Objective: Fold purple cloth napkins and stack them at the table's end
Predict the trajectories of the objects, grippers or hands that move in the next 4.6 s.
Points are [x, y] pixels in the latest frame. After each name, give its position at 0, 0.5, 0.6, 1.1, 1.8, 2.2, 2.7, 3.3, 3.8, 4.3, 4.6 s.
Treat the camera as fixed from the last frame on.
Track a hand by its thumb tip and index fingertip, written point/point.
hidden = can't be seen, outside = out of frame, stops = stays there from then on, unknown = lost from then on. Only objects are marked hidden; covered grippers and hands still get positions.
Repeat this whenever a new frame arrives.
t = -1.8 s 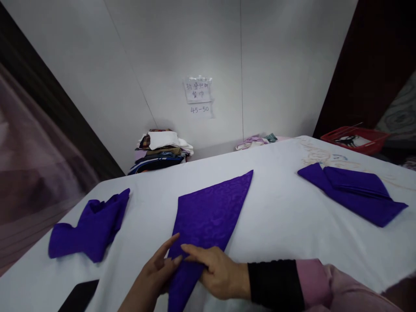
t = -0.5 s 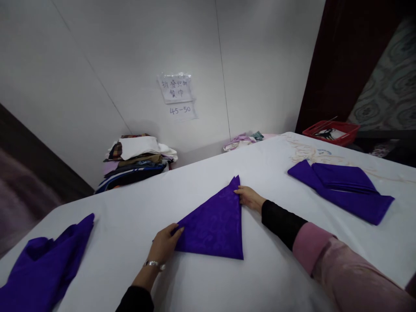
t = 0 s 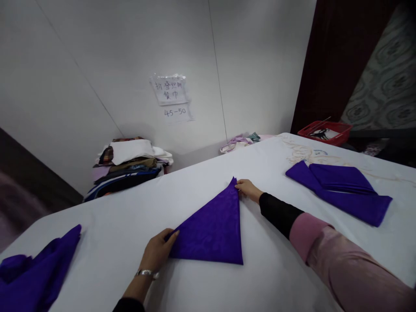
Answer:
purple cloth napkin: [217, 233] [217, 232] [217, 231] [217, 231] [217, 231] [217, 230] [216, 228] [223, 226] [223, 223] [219, 247] [222, 243]
left hand: [179, 231]/[178, 235] [170, 230]/[171, 233] [169, 230]/[171, 233] [169, 230]/[171, 232] [168, 231]/[168, 232] [163, 234]/[165, 235] [153, 238]/[153, 237] [209, 257]/[204, 238] [235, 262]/[240, 254] [183, 307]/[199, 289] [218, 286]/[215, 260]
right hand: [235, 188]/[236, 187] [238, 183]/[237, 187] [237, 183]/[237, 186] [237, 183]/[237, 186] [237, 184]/[238, 185] [237, 183]/[239, 184] [237, 183]/[238, 183] [247, 186]/[248, 188] [253, 187]/[253, 186] [280, 231]/[273, 224] [283, 232]/[275, 222]

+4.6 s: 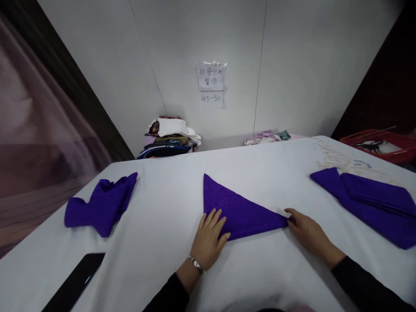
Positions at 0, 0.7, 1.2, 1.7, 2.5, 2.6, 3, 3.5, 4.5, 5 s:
left hand: [226, 237]/[226, 221] [233, 247]/[228, 222] [232, 245]/[227, 221] [232, 244]/[225, 220] [229, 241]/[224, 219] [228, 239]/[224, 218] [226, 238]/[228, 226] [219, 236]/[224, 229] [207, 249]/[222, 233] [192, 254]/[198, 242]
right hand: [290, 221]/[284, 212] [245, 256]/[235, 228] [282, 248]/[273, 224] [252, 265]/[242, 233] [271, 249]/[263, 224] [273, 242]/[266, 221] [291, 216]/[281, 211] [290, 217]/[282, 218] [293, 225]/[284, 224] [298, 229]/[286, 224]

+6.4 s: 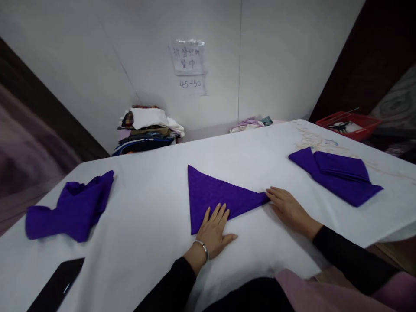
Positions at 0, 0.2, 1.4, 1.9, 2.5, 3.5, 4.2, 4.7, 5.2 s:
purple cloth napkin: [218, 198] [217, 196] [216, 197] [217, 198] [216, 201] [216, 201] [216, 200] [209, 205] [210, 213]
right hand: [272, 203]/[263, 195] [243, 226]/[236, 206] [256, 216]/[254, 194] [234, 222]/[229, 202] unknown

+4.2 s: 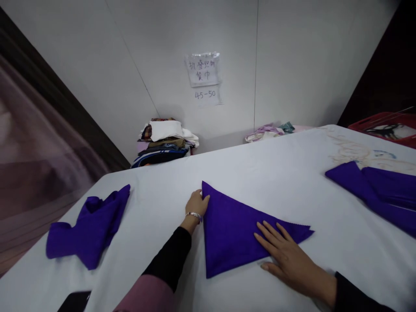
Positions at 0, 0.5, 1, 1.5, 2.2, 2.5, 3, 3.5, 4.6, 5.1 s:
purple cloth napkin: [237, 231] [230, 239] [232, 252] [232, 250] [229, 243] [230, 245] [236, 243] [247, 241] [243, 243] [241, 250]
left hand: [207, 194]/[201, 190] [199, 211]/[189, 202] [191, 230]/[183, 221] [195, 230]/[182, 218] [249, 292]/[249, 288] [233, 283]/[231, 275] [199, 242]/[197, 235] [193, 252]/[202, 235] [201, 252]/[209, 236] [182, 276]/[196, 264]
right hand: [264, 264]/[253, 235] [263, 262]/[248, 233] [275, 245]/[262, 222] [283, 197]/[281, 199] [280, 204]/[283, 207] [281, 204]/[285, 202] [280, 193]/[281, 196] [269, 181]/[270, 178] [268, 254]/[258, 224] [290, 280]/[267, 268]

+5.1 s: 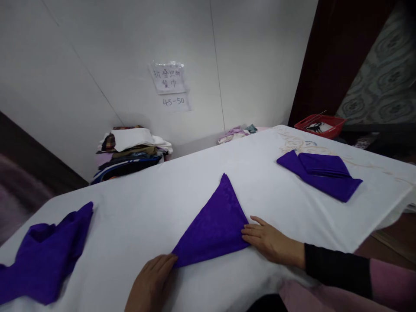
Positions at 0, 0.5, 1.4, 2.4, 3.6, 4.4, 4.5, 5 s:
purple cloth napkin: [215, 230] [218, 257] [221, 246] [220, 227] [221, 228] [224, 227] [224, 223] [217, 216]
right hand: [255, 243]/[239, 240] [270, 255]/[255, 248] [217, 248]/[213, 222] [255, 245]/[248, 223] [257, 243]/[249, 227] [261, 235]/[248, 223] [260, 221]/[247, 212] [230, 200]/[223, 192]

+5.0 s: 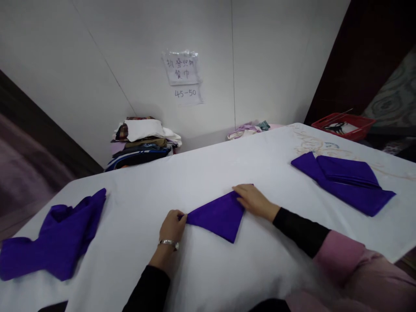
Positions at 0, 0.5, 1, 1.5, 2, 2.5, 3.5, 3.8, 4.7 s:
left hand: [185, 214]/[184, 217] [203, 210]/[202, 201] [207, 210]/[206, 201] [208, 211]/[210, 204] [206, 209]/[207, 208] [204, 205]/[204, 206] [201, 205]/[202, 205] [203, 209]/[205, 210] [206, 210]/[208, 211]
right hand: [238, 200]/[231, 191] [213, 236]/[209, 213] [252, 186]/[246, 178] [254, 189]/[245, 184] [258, 193]/[252, 188] [258, 192]/[253, 186] [264, 195]/[257, 189] [259, 187]/[252, 184] [231, 198]/[232, 184]

